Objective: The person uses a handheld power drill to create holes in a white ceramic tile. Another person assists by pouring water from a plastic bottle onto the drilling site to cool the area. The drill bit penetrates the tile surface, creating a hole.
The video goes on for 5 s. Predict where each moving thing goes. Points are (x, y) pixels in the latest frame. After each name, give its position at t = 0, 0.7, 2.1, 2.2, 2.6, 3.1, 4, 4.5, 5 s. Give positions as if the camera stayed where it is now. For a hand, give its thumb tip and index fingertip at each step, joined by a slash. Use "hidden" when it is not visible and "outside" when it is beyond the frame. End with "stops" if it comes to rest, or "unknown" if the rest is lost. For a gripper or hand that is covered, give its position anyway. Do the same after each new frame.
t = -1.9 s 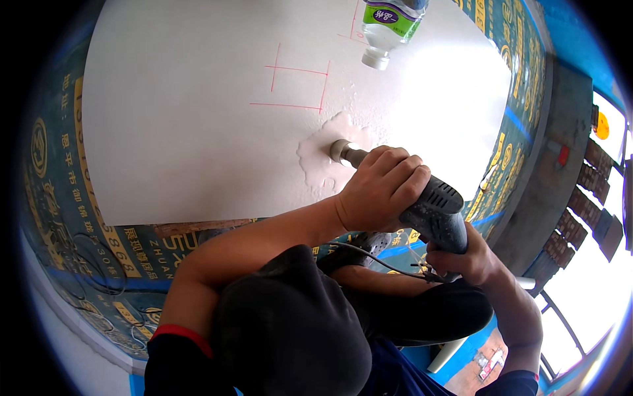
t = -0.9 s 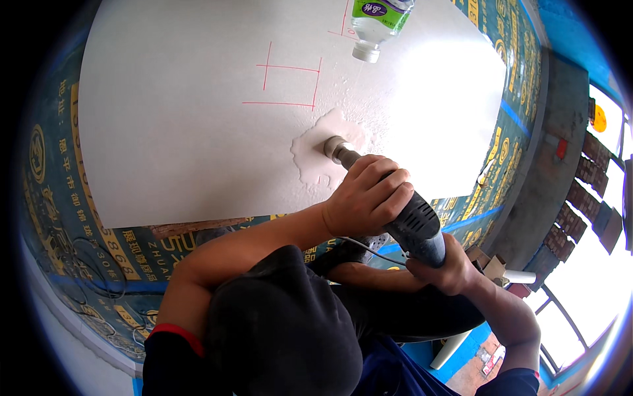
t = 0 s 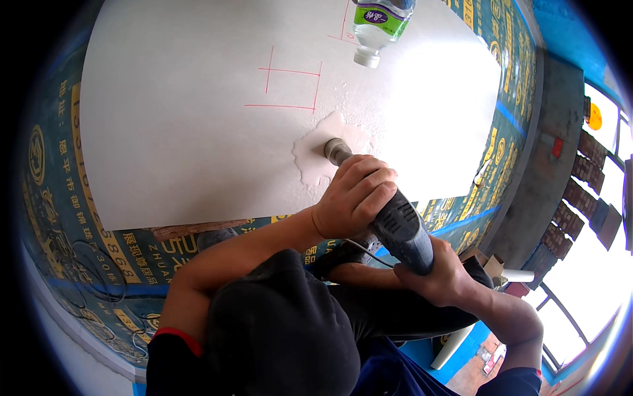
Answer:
dark gray corded power drill: (394, 216) (402, 200) (415, 206) (414, 207) (406, 215) (400, 216) (400, 201) (409, 194) (415, 196)
left hand: (394, 206)/(393, 190) (404, 205)/(400, 169) (412, 203)/(417, 178) (410, 203)/(416, 180) (403, 206)/(411, 190) (399, 207)/(399, 191) (403, 202)/(401, 171) (410, 202)/(406, 161) (416, 205)/(414, 162)
right hand: (398, 269)/(403, 255) (408, 263)/(411, 250) (416, 260)/(417, 252) (415, 260)/(416, 254) (408, 265)/(409, 252) (402, 268)/(405, 251) (408, 264)/(413, 251) (416, 256)/(421, 250) (420, 257)/(419, 240)

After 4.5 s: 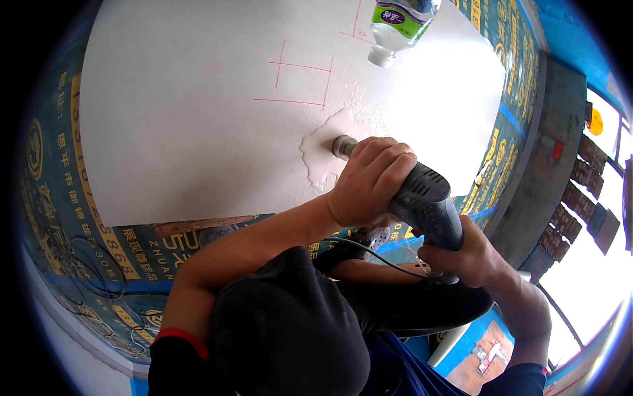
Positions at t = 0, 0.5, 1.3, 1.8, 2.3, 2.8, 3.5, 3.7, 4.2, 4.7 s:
dark gray corded power drill: (417, 194) (423, 196) (416, 209) (407, 215) (401, 211) (412, 196) (423, 199) (421, 204) (409, 214) (402, 214)
left hand: (417, 202)/(418, 162) (423, 205)/(425, 162) (410, 205)/(420, 181) (406, 208)/(412, 191) (403, 205)/(404, 185) (412, 198)/(414, 164) (417, 203)/(427, 171) (415, 200)/(425, 175) (407, 205)/(413, 190) (403, 204)/(404, 189)
right hand: (423, 255)/(427, 249) (427, 256)/(425, 239) (417, 261)/(418, 255) (407, 266)/(411, 254) (404, 268)/(410, 250) (415, 258)/(420, 248) (424, 255)/(426, 249) (421, 258)/(422, 252) (410, 266)/(411, 253) (404, 269)/(408, 249)

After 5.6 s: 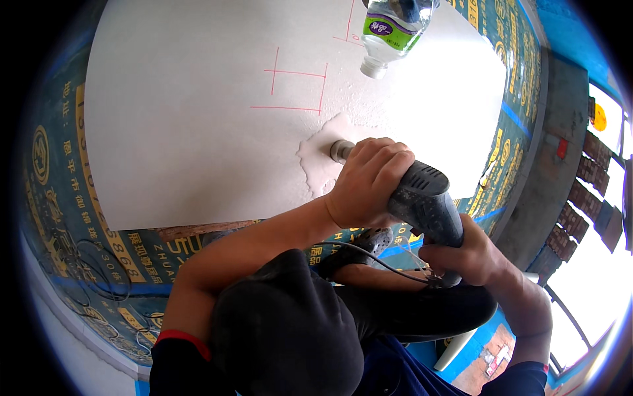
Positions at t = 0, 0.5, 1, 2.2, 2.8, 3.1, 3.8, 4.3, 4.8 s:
dark gray corded power drill: (415, 194) (423, 198) (419, 206) (400, 213) (409, 197) (418, 191) (424, 197) (419, 204) (406, 214)
left hand: (415, 203)/(413, 157) (420, 210)/(425, 165) (413, 209)/(423, 177) (402, 206)/(402, 185) (408, 205)/(407, 162) (416, 206)/(419, 156) (421, 207)/(426, 165) (413, 206)/(423, 176) (403, 208)/(411, 185)
right hand: (423, 256)/(422, 246) (427, 258)/(424, 241) (419, 262)/(422, 257) (402, 272)/(407, 256) (416, 259)/(416, 250) (425, 251)/(425, 246) (426, 254)/(423, 244) (419, 262)/(419, 255) (401, 272)/(402, 255)

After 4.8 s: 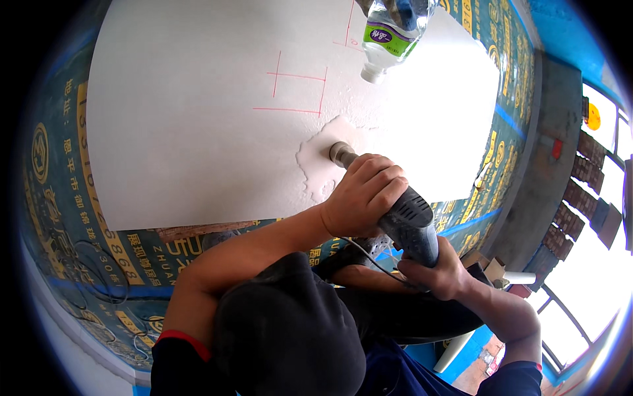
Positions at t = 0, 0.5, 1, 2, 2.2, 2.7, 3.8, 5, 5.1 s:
dark gray corded power drill: (404, 212) (400, 211) (399, 209) (397, 203) (396, 206) (400, 206) (411, 202) (412, 208) (416, 209)
left hand: (401, 206)/(409, 183) (400, 212)/(403, 183) (397, 207)/(400, 180) (400, 206)/(396, 170) (399, 207)/(397, 174) (402, 207)/(400, 176) (406, 202)/(411, 169) (406, 207)/(416, 182) (411, 210)/(420, 182)
right hand: (401, 269)/(400, 253) (398, 271)/(399, 255) (398, 268)/(401, 257) (401, 265)/(402, 252) (397, 267)/(403, 256) (399, 266)/(405, 256) (415, 258)/(414, 248) (411, 262)/(412, 248) (416, 263)/(416, 247)

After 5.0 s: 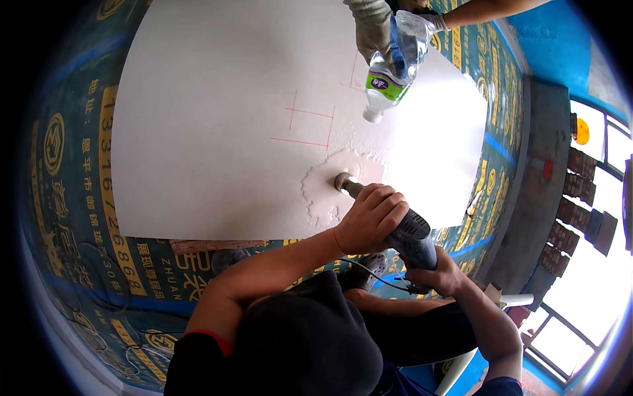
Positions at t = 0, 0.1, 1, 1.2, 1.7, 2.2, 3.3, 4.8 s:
dark gray corded power drill: (407, 230) (410, 230) (433, 259) (432, 262) (438, 249) (472, 144) (470, 101) (437, 86)
left hand: (402, 230)/(410, 205) (406, 232)/(414, 205) (430, 260)/(440, 232) (429, 269)/(440, 233) (433, 259)/(451, 211) (435, 156)/(462, 97) (463, 111)/(460, 67) (442, 108)/(420, 55)
right hand: (407, 278)/(408, 267) (412, 279)/(412, 266) (434, 309)/(435, 293) (431, 314)/(433, 297) (437, 313)/(434, 295) (488, 175)/(470, 197) (477, 138)/(477, 150) (458, 93)/(460, 133)

